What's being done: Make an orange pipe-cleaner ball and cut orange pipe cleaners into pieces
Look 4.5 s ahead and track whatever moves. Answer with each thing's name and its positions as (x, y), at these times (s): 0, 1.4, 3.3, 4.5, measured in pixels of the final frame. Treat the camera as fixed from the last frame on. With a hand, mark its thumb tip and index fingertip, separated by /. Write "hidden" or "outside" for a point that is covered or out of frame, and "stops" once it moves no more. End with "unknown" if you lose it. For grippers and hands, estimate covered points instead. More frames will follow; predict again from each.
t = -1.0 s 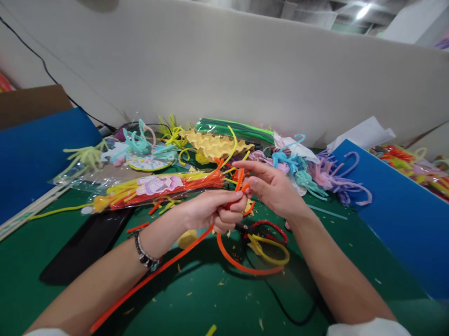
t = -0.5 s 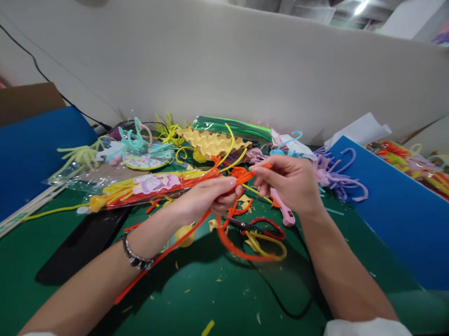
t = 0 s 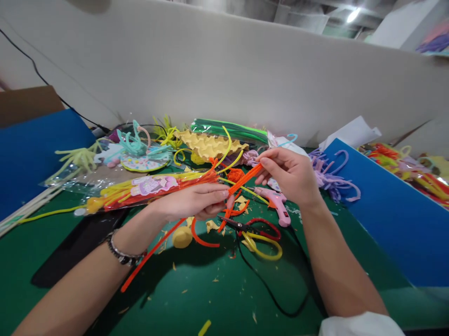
long orange pipe cleaners: (228, 193) (211, 256) (208, 240) (221, 258)
scissors with yellow and red handles: (251, 234) (256, 241) hidden (259, 252)
left hand: (235, 196)/(228, 210) (221, 254)/(209, 269) (211, 228)/(209, 243) (234, 257)/(211, 277)
right hand: (259, 160)/(257, 164) (249, 238)/(248, 241) unknown

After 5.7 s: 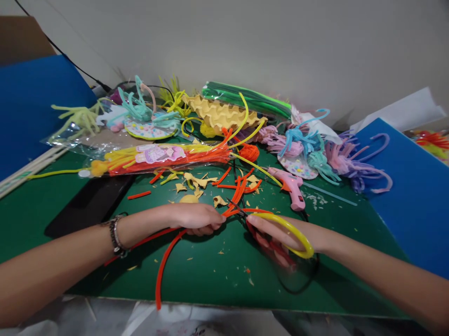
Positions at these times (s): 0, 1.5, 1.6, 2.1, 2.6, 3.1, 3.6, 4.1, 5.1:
long orange pipe cleaners: (214, 219) (219, 233) (235, 237) (243, 228) (219, 197) (200, 184) (219, 197) (231, 221) (223, 226)
scissors with yellow and red handles: (265, 226) (292, 211) (289, 213) (326, 196) (317, 215) (293, 243) (276, 235) (287, 234) (282, 236)
left hand: (237, 222)/(213, 226) (238, 239)/(215, 239) (248, 245)/(229, 245) (249, 228)/(239, 249) (219, 196)/(214, 221) (200, 180)/(208, 190) (219, 191)/(224, 208) (240, 220)/(241, 240) (234, 223)/(232, 243)
right hand: (247, 215)/(275, 252) (280, 228)/(282, 223) (264, 241)/(274, 222) (280, 199)/(298, 204) (298, 219)/(286, 213) (281, 280)/(271, 239) (260, 266)/(248, 221) (279, 261)/(267, 241) (255, 231)/(281, 249)

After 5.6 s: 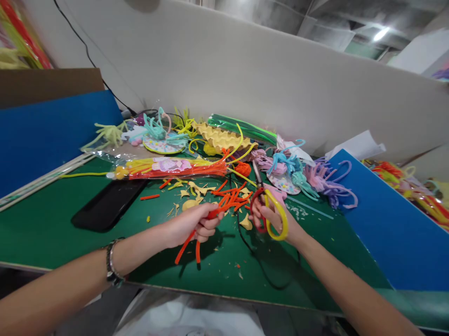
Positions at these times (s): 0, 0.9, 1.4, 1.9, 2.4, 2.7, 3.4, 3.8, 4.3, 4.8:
long orange pipe cleaners: (209, 217) (212, 184) (220, 207) (176, 213) (162, 205) (160, 204) (152, 204) (150, 202) (163, 195) (202, 202)
scissors with yellow and red handles: (266, 201) (265, 207) (257, 217) (211, 217) (188, 206) (192, 201) (189, 203) (189, 202) (188, 206) (230, 223)
left hand: (221, 208)/(218, 220) (207, 191)/(209, 203) (219, 207)/(216, 224) (174, 222)/(171, 233) (158, 217)/(161, 221) (156, 218)/(159, 220) (153, 214)/(159, 217) (155, 207)/(158, 212) (162, 204)/(164, 209) (199, 210)/(201, 215)
right hand: (257, 207)/(259, 213) (255, 220)/(252, 212) (244, 226)/(245, 223) (203, 226)/(214, 223) (178, 214)/(197, 218) (176, 208)/(200, 216) (173, 208)/(197, 219) (171, 208)/(197, 217) (172, 211)/(195, 217) (207, 218)/(227, 236)

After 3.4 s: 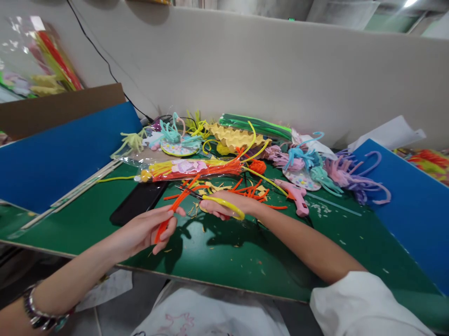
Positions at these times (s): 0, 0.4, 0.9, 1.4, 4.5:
long orange pipe cleaners: (177, 203) (175, 201) (186, 194) (223, 200) hidden
scissors with yellow and red handles: (214, 202) (214, 200) (214, 203) (249, 217) (348, 242)
left hand: (178, 212)/(183, 215) (180, 206)/(182, 210) (186, 203)/(187, 208) (220, 208)/(223, 213) (229, 253)/(227, 250)
right hand: (195, 206)/(219, 217) (195, 206)/(218, 215) (196, 210)/(217, 215) (229, 215)/(249, 233) (221, 267)/(213, 250)

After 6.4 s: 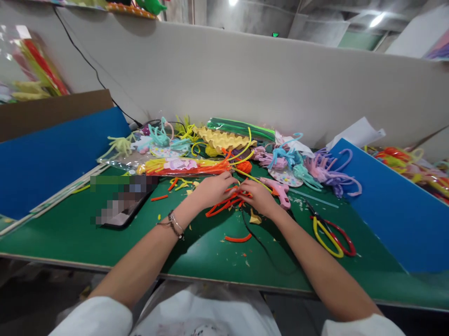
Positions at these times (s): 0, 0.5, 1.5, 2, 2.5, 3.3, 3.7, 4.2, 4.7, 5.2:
pink hot glue gun: (279, 189) (279, 189) (279, 189) (279, 189) (279, 189) (279, 189) (279, 188) (298, 171) (274, 170) (267, 176)
short orange pipe-cleaner piece: hidden hidden hidden hidden hidden (228, 183) (223, 177) (220, 178) (221, 178) (227, 184)
left hand: (234, 190)/(236, 186) (233, 186)/(232, 188) (223, 191)/(223, 192) (216, 189)/(216, 191) (214, 189)/(213, 189) (234, 180)/(234, 187) (225, 171)/(224, 176) (221, 172)/(220, 172) (223, 170)/(226, 174) (222, 173)/(231, 177)
right hand: (238, 194)/(236, 196) (233, 193)/(231, 194) (246, 179)/(246, 178) (242, 184)/(242, 189) (234, 185)/(230, 185) (250, 194)/(254, 199) (279, 196)/(282, 198) (302, 180)/(302, 174) (266, 181)/(279, 171) (262, 186)/(270, 172)

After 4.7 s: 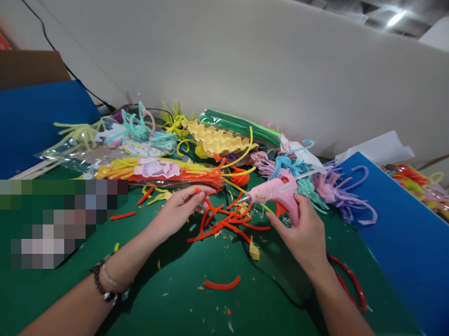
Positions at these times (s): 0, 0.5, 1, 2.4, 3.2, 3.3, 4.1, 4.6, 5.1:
pink hot glue gun: (278, 191) (266, 197) (256, 200) (255, 200) (252, 201) (252, 202) (297, 186) (282, 194) (281, 198)
short orange pipe-cleaner piece: (207, 202) (214, 209) (211, 208) (209, 207) (207, 207) (207, 206) (206, 201) (212, 207) (203, 228)
left hand: (210, 192)/(215, 194) (208, 195)/(221, 198) (206, 194)/(219, 199) (205, 193)/(217, 198) (203, 191)/(214, 195) (202, 190)/(214, 194) (202, 190)/(213, 192) (207, 194)/(218, 189) (202, 206)/(200, 203)
right hand: (268, 211)/(285, 195) (261, 216)/(273, 196) (257, 219)/(265, 195) (260, 217)/(263, 197) (260, 218)/(261, 199) (260, 218)/(261, 199) (301, 197)/(299, 195) (283, 201)/(283, 201) (295, 238)/(291, 242)

